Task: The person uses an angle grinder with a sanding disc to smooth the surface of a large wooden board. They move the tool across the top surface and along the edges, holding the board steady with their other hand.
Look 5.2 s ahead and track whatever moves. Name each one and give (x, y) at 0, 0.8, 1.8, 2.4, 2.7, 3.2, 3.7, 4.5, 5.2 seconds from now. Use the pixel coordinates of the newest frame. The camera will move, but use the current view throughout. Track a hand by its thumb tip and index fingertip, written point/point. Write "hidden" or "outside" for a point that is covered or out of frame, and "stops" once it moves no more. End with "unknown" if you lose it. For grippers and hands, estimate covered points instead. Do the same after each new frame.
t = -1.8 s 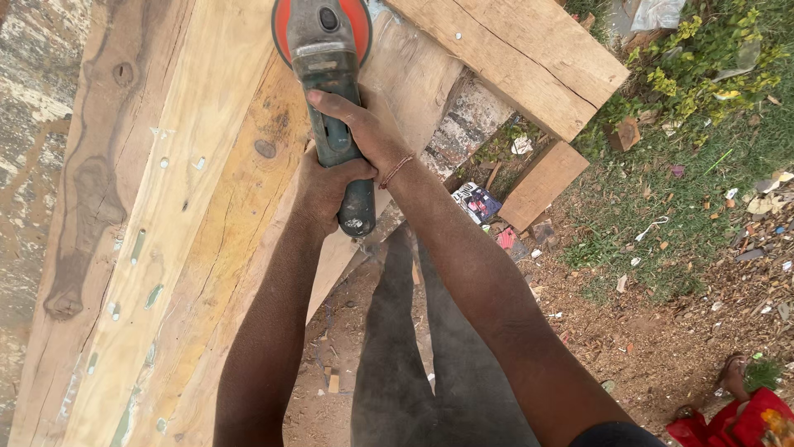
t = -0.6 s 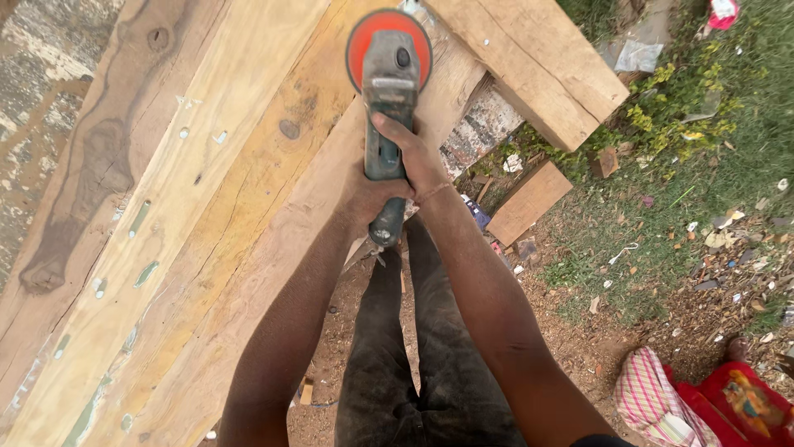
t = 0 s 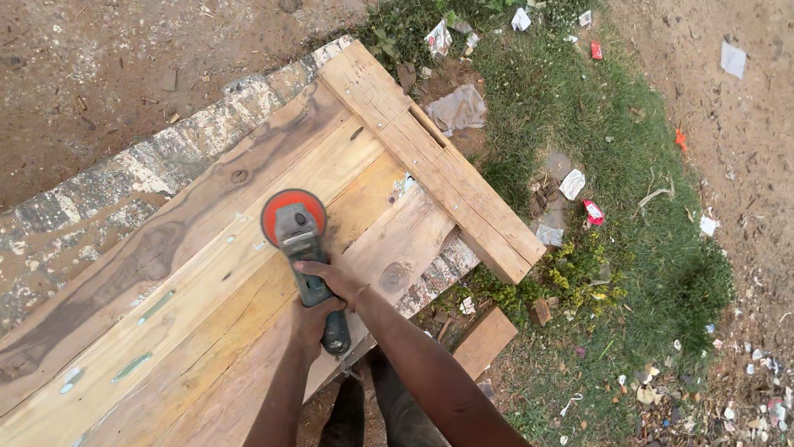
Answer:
angle grinder with orange sanding disc: (306, 258) (356, 289) (312, 210) (346, 254) (300, 191) (298, 231) (350, 311) (240, 295) (464, 313)
left hand: (341, 303)/(336, 294) (357, 347)/(346, 314) (329, 254)/(327, 247) (353, 309)/(345, 283) (315, 238)/(313, 235) (329, 275)/(326, 268) (354, 368)/(343, 330) (272, 349)/(271, 336) (457, 373)/(446, 356)
right hand: (297, 265)/(295, 263) (352, 295)/(342, 297) (307, 205)/(303, 215) (343, 258)/(333, 263) (291, 190)/(286, 201) (288, 234)/(291, 233) (344, 317)/(338, 312) (232, 311)/(239, 304) (461, 309)/(449, 307)

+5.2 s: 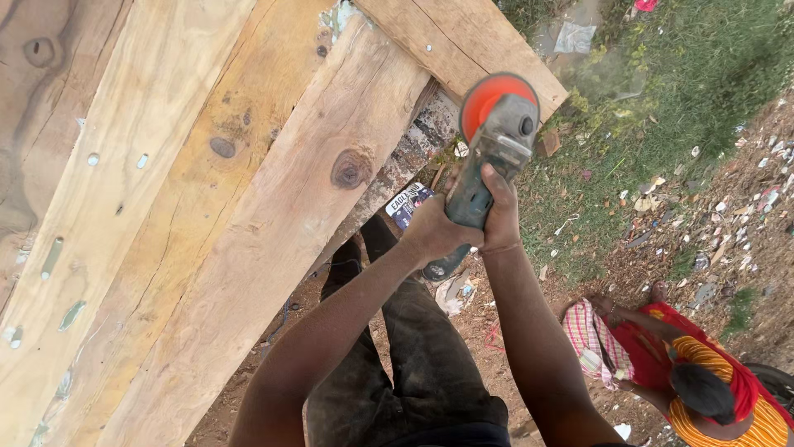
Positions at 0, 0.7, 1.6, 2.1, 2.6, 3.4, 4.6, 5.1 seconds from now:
angle grinder with orange sanding disc: (489, 164) (399, 43) outside outside outside outside (439, 139) (523, 164)
left hand: (478, 244)/(462, 215) (419, 140)/(399, 91) outside outside outside outside (455, 221)/(444, 195) (514, 240)/(490, 204)
right hand: (486, 166)/(467, 158) (396, 44)/(380, 53) unknown

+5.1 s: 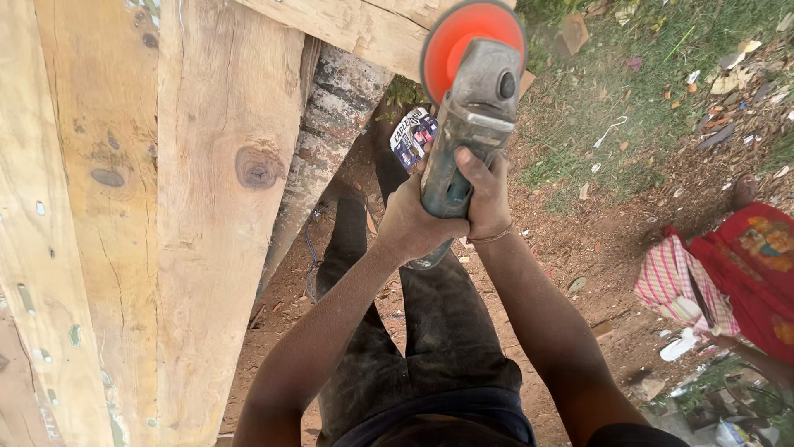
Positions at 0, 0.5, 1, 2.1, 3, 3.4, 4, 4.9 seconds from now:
angle grinder with orange sanding disc: (468, 134) (469, 134) (424, 107) (489, 149) (426, 46) (449, 59) outside (351, 1)
left hand: (467, 232)/(444, 182) (461, 231)/(442, 193) (438, 208)/(417, 169) (489, 235)/(457, 193) (453, 139)/(436, 102) (486, 161)/(463, 127) (388, 71)/(364, 37) (418, 111)/(390, 74)
right hand: (463, 156)/(443, 138) (464, 152)/(442, 125) (417, 126)/(397, 102) (491, 163)/(465, 134) (430, 14)/(404, 13) (463, 59)/(426, 49) outside outside

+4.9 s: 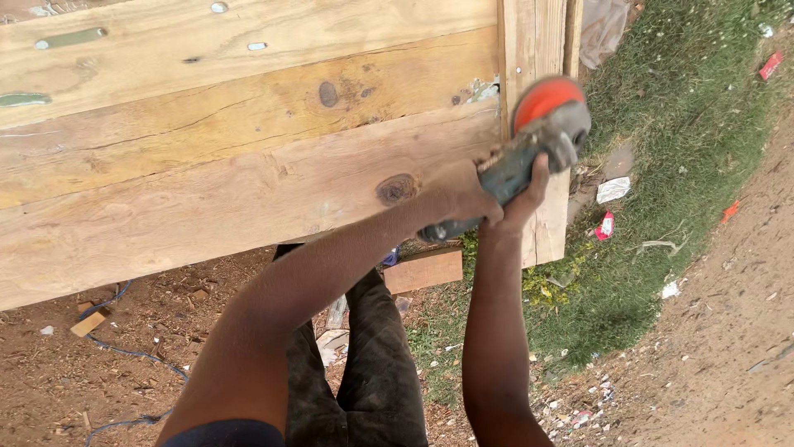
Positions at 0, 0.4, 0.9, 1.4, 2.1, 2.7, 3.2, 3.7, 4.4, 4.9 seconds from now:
angle grinder with orange sanding disc: (527, 151) outside outside (533, 224) outside (387, 229) (27, 414) outside outside outside
left hand: (495, 224)/(482, 188) (531, 33)/(530, 22) (557, 59)/(551, 28) (499, 274)/(492, 236) (558, 5)/outside (362, 359)/(359, 291) outside outside outside outside
right hand: (545, 158)/(520, 133) outside outside (553, 213)/(534, 186) outside (425, 214)/(393, 196) (34, 404)/(60, 372) outside outside outside

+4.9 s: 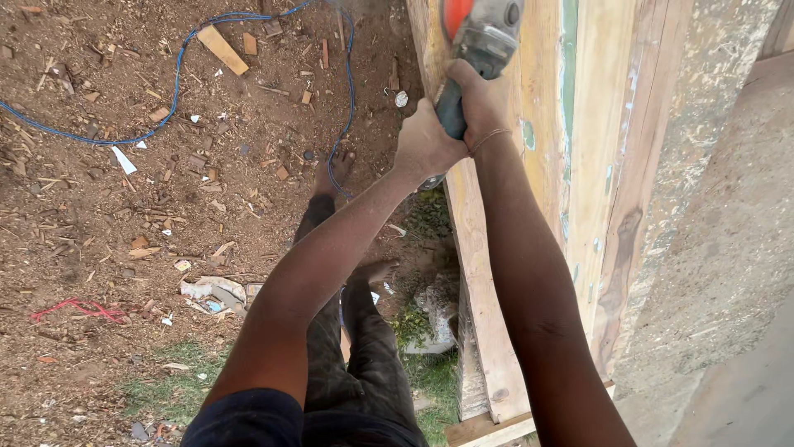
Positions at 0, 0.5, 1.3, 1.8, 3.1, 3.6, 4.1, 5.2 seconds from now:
angle grinder with orange sanding disc: (474, 60) (520, 237) (595, 393) (674, 257) (632, 338) (749, 204) (751, 49) (622, 277)
left hand: (479, 148)/(435, 116) (519, 299)/(490, 262) (563, 411)/(564, 382) (637, 299)/(623, 262) (600, 369)/(590, 334) (696, 260)/(679, 217) (756, 109)/(725, 68) (607, 329)/(581, 295)
right hand: (453, 66)/(456, 68) (501, 252)/(510, 234) (591, 384)/(587, 378) (674, 250)/(665, 245) (626, 328)/(622, 322) (738, 197)/(730, 194) outside/(774, 6) (608, 284)/(608, 277)

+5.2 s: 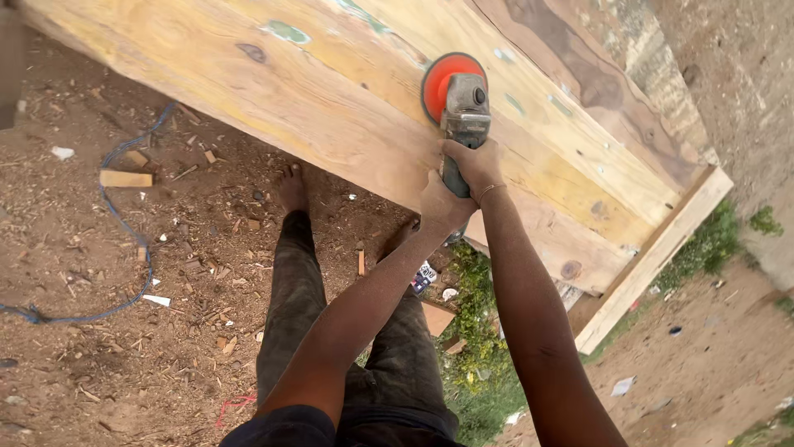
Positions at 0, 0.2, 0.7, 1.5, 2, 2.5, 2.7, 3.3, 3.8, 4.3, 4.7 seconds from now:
angle grinder with orange sanding disc: (463, 130) (528, 195) (574, 301) (597, 212) (604, 203) (582, 189) (541, 172) (563, 372) (594, 403) (606, 380) (654, 327)
left hand: (487, 198)/(448, 178) (538, 253)/(502, 230) (550, 342)/(535, 306) (592, 239)/(587, 223) (596, 241)/(590, 227) (578, 228)/(569, 214) (529, 226)/(519, 206) (531, 401)/(528, 367) (566, 423)/(572, 389) (583, 395)/(579, 363) (623, 349)/(617, 324)
right hand: (444, 144)/(450, 140) (514, 200)/(516, 199) (566, 296)/(561, 293) (616, 198)/(599, 194) (614, 192)/(592, 187) (589, 176)/(571, 175) (535, 177)/(523, 172) (563, 373)/(556, 362) (597, 408)/(592, 391) (615, 381)/(606, 367) (663, 331)/(651, 322)

